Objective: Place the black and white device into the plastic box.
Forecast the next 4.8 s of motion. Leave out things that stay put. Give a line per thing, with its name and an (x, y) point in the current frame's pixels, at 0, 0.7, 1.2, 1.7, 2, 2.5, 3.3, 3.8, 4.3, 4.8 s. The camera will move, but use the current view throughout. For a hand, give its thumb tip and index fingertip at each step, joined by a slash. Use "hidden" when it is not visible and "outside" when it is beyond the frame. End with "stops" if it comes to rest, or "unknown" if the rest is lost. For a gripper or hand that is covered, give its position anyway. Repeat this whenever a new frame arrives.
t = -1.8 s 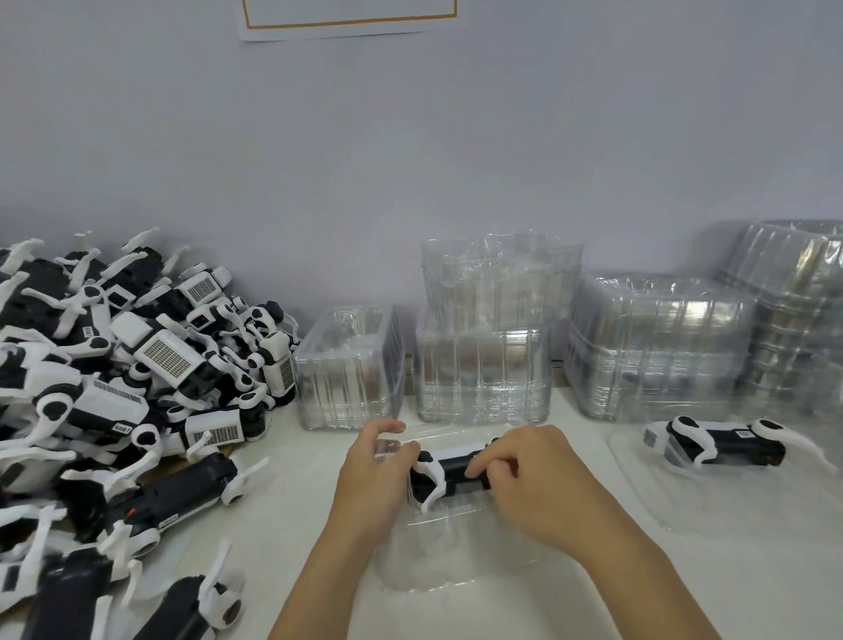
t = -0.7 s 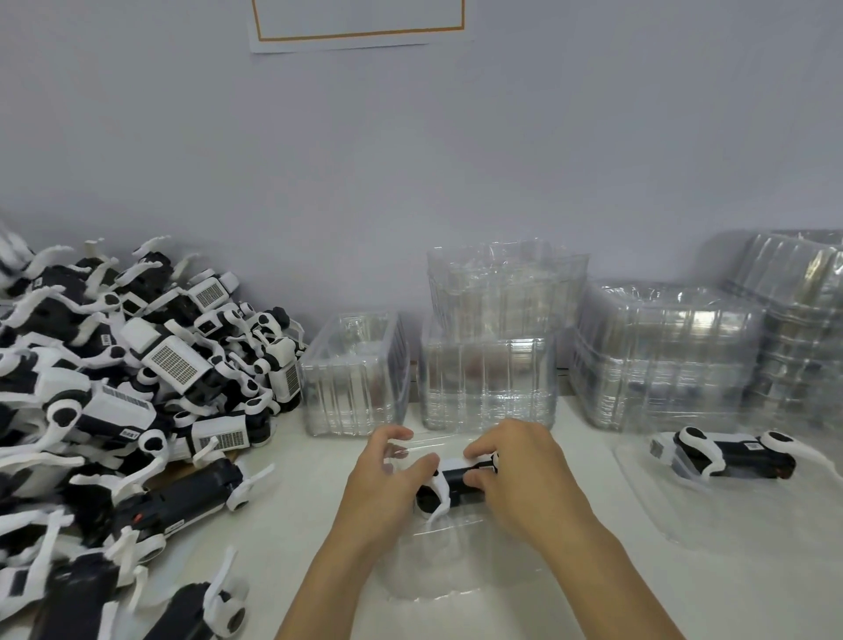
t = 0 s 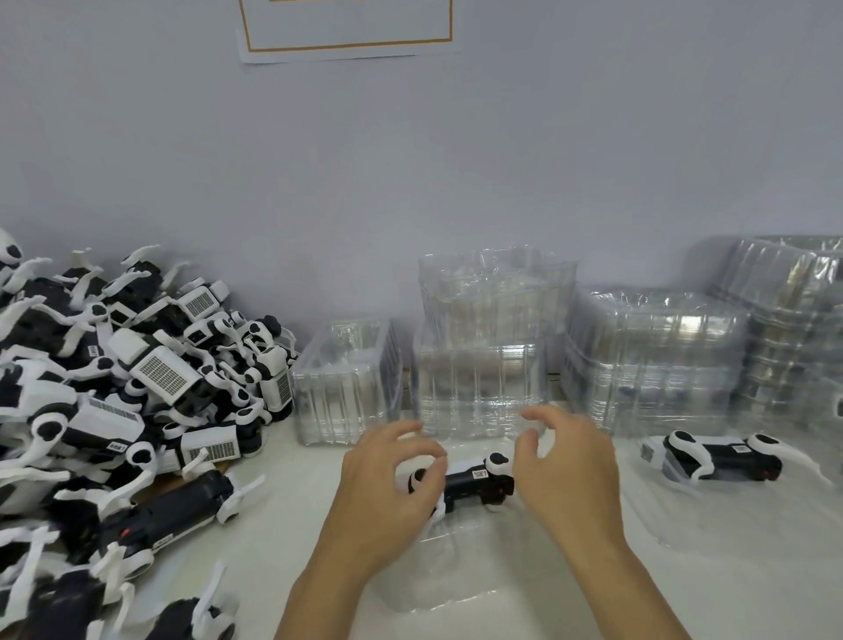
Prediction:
black and white robot dog toy: (464, 484) (447, 455) (393, 367) (403, 371) (411, 371) (435, 385) (467, 416) (454, 421) (488, 455) (514, 417)
clear plastic tray: (468, 530) (450, 489) (380, 380) (383, 377) (392, 378) (426, 408) (458, 429) (483, 412) (499, 481) (522, 446)
left hand: (447, 459)/(456, 455) (477, 500)/(457, 439) (333, 381)/(392, 383) (338, 385)/(399, 373) (342, 389)/(397, 376) (401, 398)/(425, 395) (440, 421)/(457, 402) (483, 463)/(452, 411) (520, 505)/(481, 433) (466, 428)/(466, 457)
right hand: (532, 428)/(520, 409) (578, 419)/(555, 398) (425, 438)/(424, 399) (429, 438)/(434, 411) (433, 442)/(441, 420) (476, 411)/(476, 404) (498, 394)/(505, 381) (576, 400)/(559, 385) (531, 416)/(546, 400) (565, 388)/(583, 370)

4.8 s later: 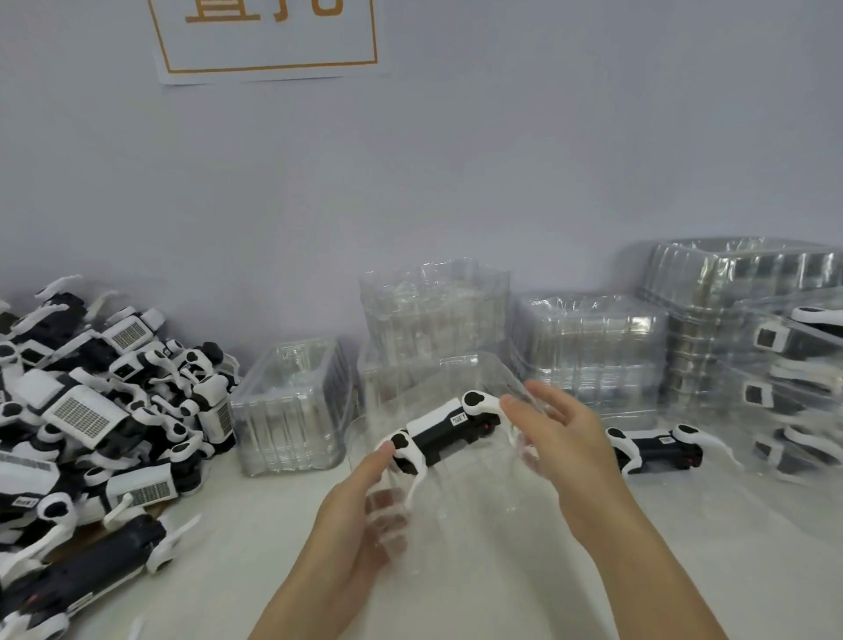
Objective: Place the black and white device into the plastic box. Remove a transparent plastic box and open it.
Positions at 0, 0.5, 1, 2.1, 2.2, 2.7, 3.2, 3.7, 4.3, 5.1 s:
black and white robot dog toy: (445, 431) (548, 359) (649, 380) (661, 405) stops
clear plastic tray: (450, 462) (556, 389) (644, 409) (663, 431) stops
clear plastic tray: (436, 303) (436, 303) (436, 303) (436, 303) (436, 303) (434, 295) (422, 258) (414, 251) (409, 236) (392, 141)
left hand: (402, 446)/(407, 474) (504, 366)/(521, 384) (608, 375)/(627, 391) (453, 303)/(439, 274) (436, 285)/(423, 269) (417, 287)/(419, 295) (423, 268)/(401, 266) (407, 237)/(397, 242) (375, 196)/(387, 204) (368, 158)/(365, 169)
right hand: (497, 397)/(517, 378) (712, 348)/(719, 315) (730, 365)/(728, 315) (600, 384)/(582, 343) (594, 385)/(574, 346) (571, 393)/(551, 356) (562, 397)/(544, 361) stops

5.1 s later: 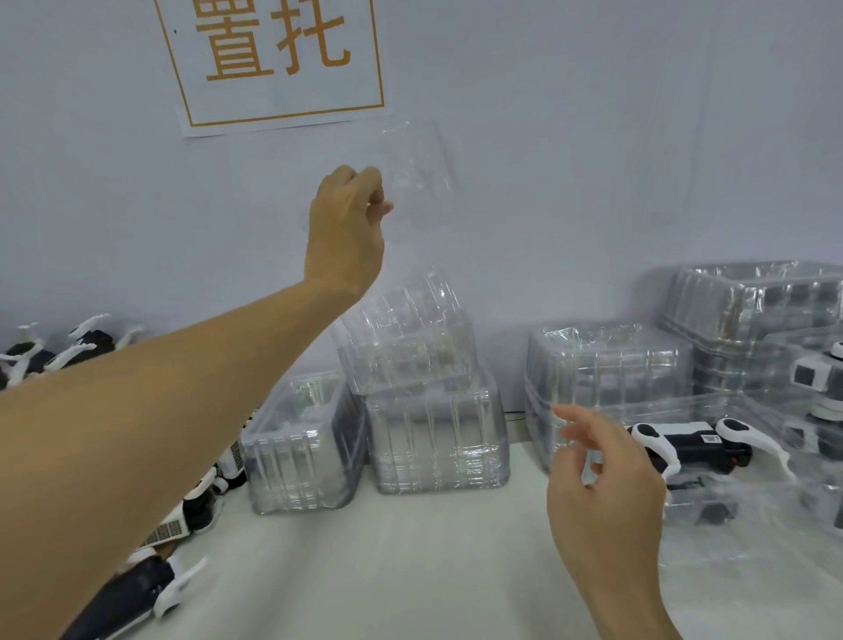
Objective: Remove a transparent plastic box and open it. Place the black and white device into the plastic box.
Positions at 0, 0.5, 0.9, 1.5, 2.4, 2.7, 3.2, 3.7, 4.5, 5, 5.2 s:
clear plastic tray: (393, 185) (321, 244) (339, 392) (367, 449) (420, 535) (425, 550) (425, 556) (399, 565) stops
black and white robot dog toy: (121, 600) (121, 600) (121, 600) (121, 600) (121, 600) (95, 615) (228, 516) (269, 462) (394, 439) (376, 468) (374, 458)
left hand: (371, 201)/(368, 212) (273, 270)/(270, 273) (276, 438)/(273, 440) (307, 512)/(326, 504) (257, 512)/(251, 520) (222, 584)/(213, 549) (212, 519)/(234, 509) (203, 459)/(209, 460) (341, 472)/(326, 447) (333, 489)/(320, 428) (336, 486)/(329, 430)
right hand: (569, 446)/(549, 408) (563, 446)/(541, 407) (496, 460)/(470, 439) (419, 483)/(440, 444) (472, 480)/(484, 483) (482, 504)/(492, 524) (488, 513)/(503, 517) (418, 490)/(418, 449) (423, 471)/(433, 419) (409, 485)/(407, 446) (408, 477)/(409, 421)

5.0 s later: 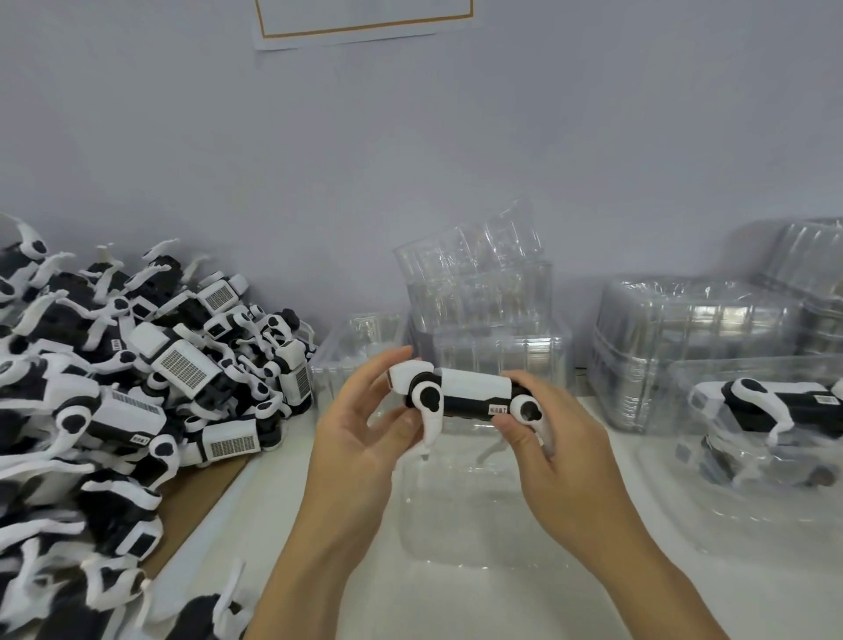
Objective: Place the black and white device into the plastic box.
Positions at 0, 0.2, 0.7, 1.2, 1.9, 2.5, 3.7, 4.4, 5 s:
clear plastic tray: (481, 494) (481, 494) (481, 494) (486, 498) (476, 508) (466, 517) (460, 525) stops
black and white robot dog toy: (470, 395) (463, 386) (480, 362) (515, 388) (479, 442) (465, 453) (454, 461) stops
left hand: (425, 412)/(414, 351) (422, 411)/(424, 352) (404, 411)/(400, 372) (434, 470)/(430, 399) (448, 483)/(433, 394) (423, 425)/(425, 431) (410, 430)/(421, 434) (410, 434)/(418, 429) (410, 441)/(418, 431)
right hand: (503, 414)/(495, 379) (497, 408)/(499, 354) (494, 385)/(496, 342) (519, 407)/(514, 376) (483, 450)/(474, 427) (466, 464)/(453, 431) (457, 465)/(451, 448) (456, 469)/(454, 451) (459, 472)/(455, 447)

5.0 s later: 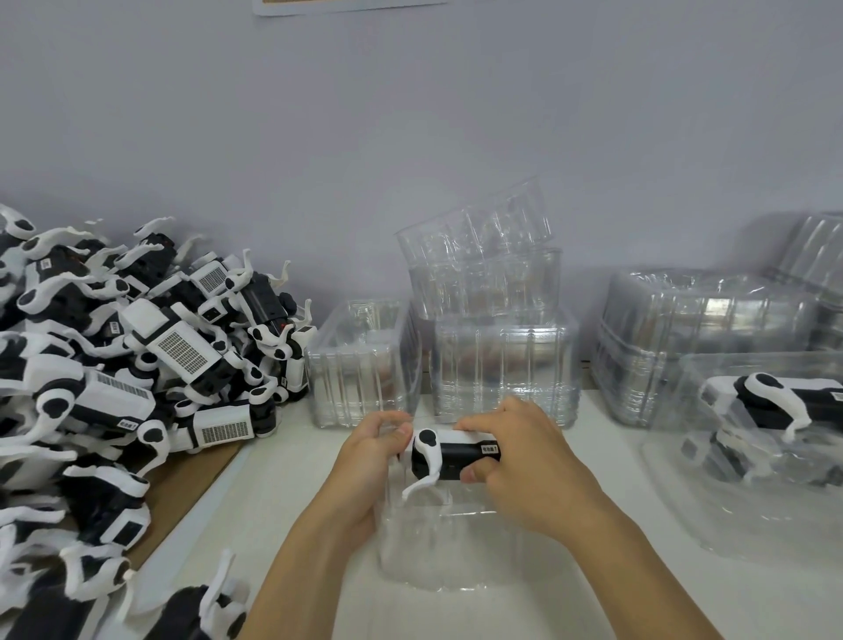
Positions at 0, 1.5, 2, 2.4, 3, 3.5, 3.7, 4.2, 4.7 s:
black and white robot dog toy: (460, 454) (459, 466) (445, 464) (442, 465) (470, 467) (467, 463) (466, 459) (454, 463) (471, 459)
left hand: (409, 429)/(417, 419) (398, 467)/(414, 423) (400, 473)/(415, 423) (403, 472)/(417, 421) (403, 464)/(417, 420) (402, 461)/(414, 416) (403, 458)/(413, 417) (404, 456)/(414, 415) (434, 410)/(444, 414)
right hand: (459, 462)/(455, 436) (459, 461)/(453, 419) (397, 461)/(404, 457) (411, 466)/(407, 452) (510, 452)/(504, 432) (514, 446)/(507, 439) (502, 435)/(493, 425) (425, 437)/(423, 461) (506, 426)/(493, 416)

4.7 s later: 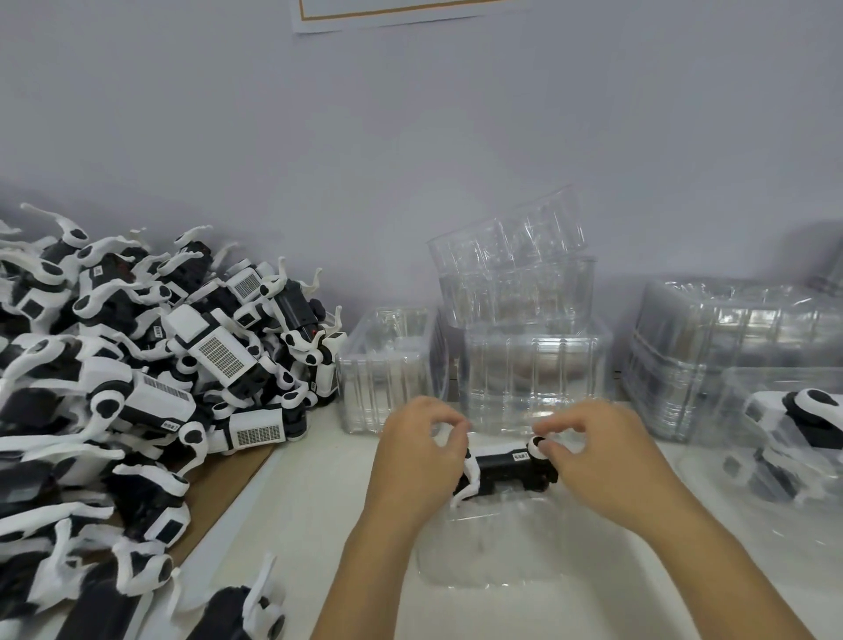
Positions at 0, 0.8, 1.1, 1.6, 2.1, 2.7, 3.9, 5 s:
clear plastic tray: (495, 515) (513, 521) (513, 521) (494, 517) (514, 510) (508, 399) (426, 341) (504, 420)
black and white robot dog toy: (503, 470) (512, 466) (511, 466) (490, 473) (511, 465) (487, 376) (445, 337) (517, 396)
left hand: (466, 419)/(476, 423) (525, 454)/(514, 452) (513, 445)/(508, 444) (436, 408)/(461, 412) (552, 543)/(519, 442) (522, 418)/(484, 370) (385, 340)/(447, 345) (491, 371)/(505, 379)
right hand: (539, 437)/(526, 426) (539, 436)/(525, 435) (538, 433)/(528, 434) (458, 455)/(438, 462) (551, 395)/(526, 400) (671, 361)/(649, 337) (465, 396)/(465, 362) (541, 355)/(547, 337)

